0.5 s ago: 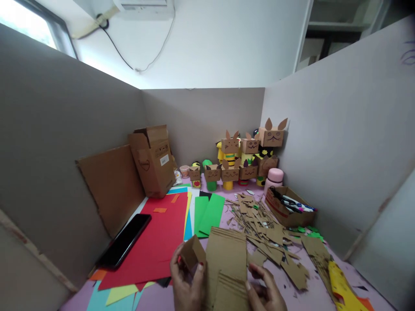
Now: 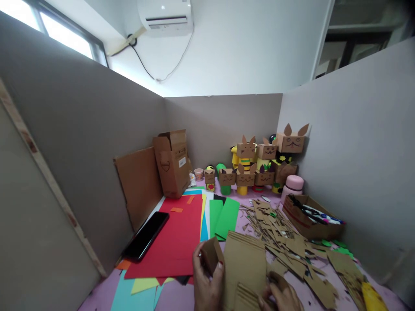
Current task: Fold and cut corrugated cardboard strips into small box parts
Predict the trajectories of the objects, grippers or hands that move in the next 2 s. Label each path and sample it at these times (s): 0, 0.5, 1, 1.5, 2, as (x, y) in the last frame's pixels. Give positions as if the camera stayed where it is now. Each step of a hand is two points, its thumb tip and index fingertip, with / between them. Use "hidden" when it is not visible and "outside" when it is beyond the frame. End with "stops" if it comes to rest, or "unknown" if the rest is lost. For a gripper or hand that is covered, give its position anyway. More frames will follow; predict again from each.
stack of corrugated cardboard sheets: (245, 277) (246, 284) (242, 295) (238, 295) (252, 302)
creased cardboard strip: (211, 255) (211, 259) (201, 252) (201, 245) (197, 251)
rectangular cardboard sheet: hidden (255, 299) (256, 286) (264, 248) (253, 245)
left hand: (216, 260)/(204, 246) (217, 264)/(205, 248) (205, 254)/(194, 241) (207, 248)/(192, 231) (246, 294)/(247, 261)

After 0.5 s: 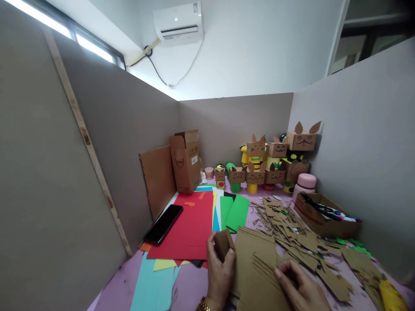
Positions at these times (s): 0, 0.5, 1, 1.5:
stack of corrugated cardboard sheets: (255, 270) (252, 277) (248, 277) (262, 284)
creased cardboard strip: (223, 244) (214, 237) (214, 232) (210, 234)
rectangular cardboard sheet: (265, 281) (266, 269) (274, 238) (263, 235)
left hand: (229, 248)/(217, 234) (218, 238)/(207, 227) (219, 234)/(205, 219) (256, 276)/(256, 245)
right hand: (275, 270)/(278, 278) (274, 233)/(277, 238) (304, 237)/(307, 236) (292, 243)/(295, 234)

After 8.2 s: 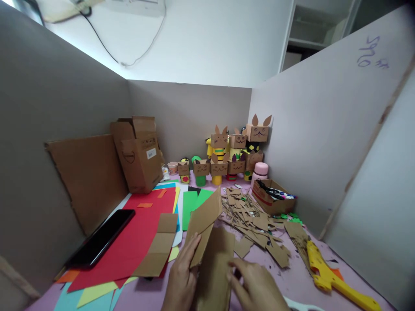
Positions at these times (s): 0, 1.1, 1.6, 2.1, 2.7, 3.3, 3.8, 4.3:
stack of corrugated cardboard sheets: (213, 266) (214, 259) (219, 255) (221, 255) (216, 259) (215, 276) (215, 267) (215, 260)
rectangular cardboard sheet: (205, 214) (203, 213) (206, 220) (205, 220) (202, 221) (212, 238) (212, 251) (215, 257)
left hand: (190, 263)/(200, 236) (193, 264)/(211, 244) unknown
right hand: (229, 274)/(226, 271) (227, 264)/(227, 265) (237, 252)/(230, 248) (239, 257)/(234, 247) (237, 258)/(232, 249) (236, 259)/(230, 246) (240, 251)/(240, 241) (238, 259)/(231, 259)

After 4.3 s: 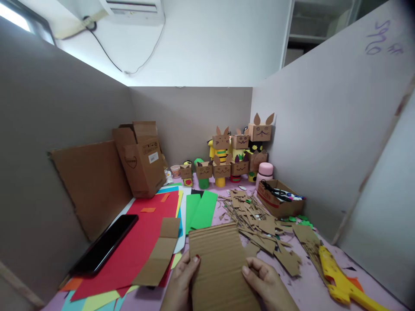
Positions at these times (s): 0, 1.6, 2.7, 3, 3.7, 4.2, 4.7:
stack of corrugated cardboard sheets: (219, 270) (265, 269) (266, 265) (253, 265) (235, 288) (230, 284) (234, 281)
creased rectangular cardboard piece: hidden (220, 266) (219, 272) (185, 245) (233, 256) (232, 263) (235, 269)
left hand: (201, 257)/(203, 243) (209, 274)/(199, 249) (215, 292)/(198, 251) (182, 248)/(180, 240) (198, 269)/(211, 248) (197, 257)/(201, 248) (207, 268)/(210, 246)
right hand: (243, 268)/(237, 268) (266, 247)/(259, 252) (273, 245)/(263, 248) (264, 248)/(257, 246) (253, 259)/(245, 243) (257, 258)/(248, 243) (261, 258)/(252, 250)

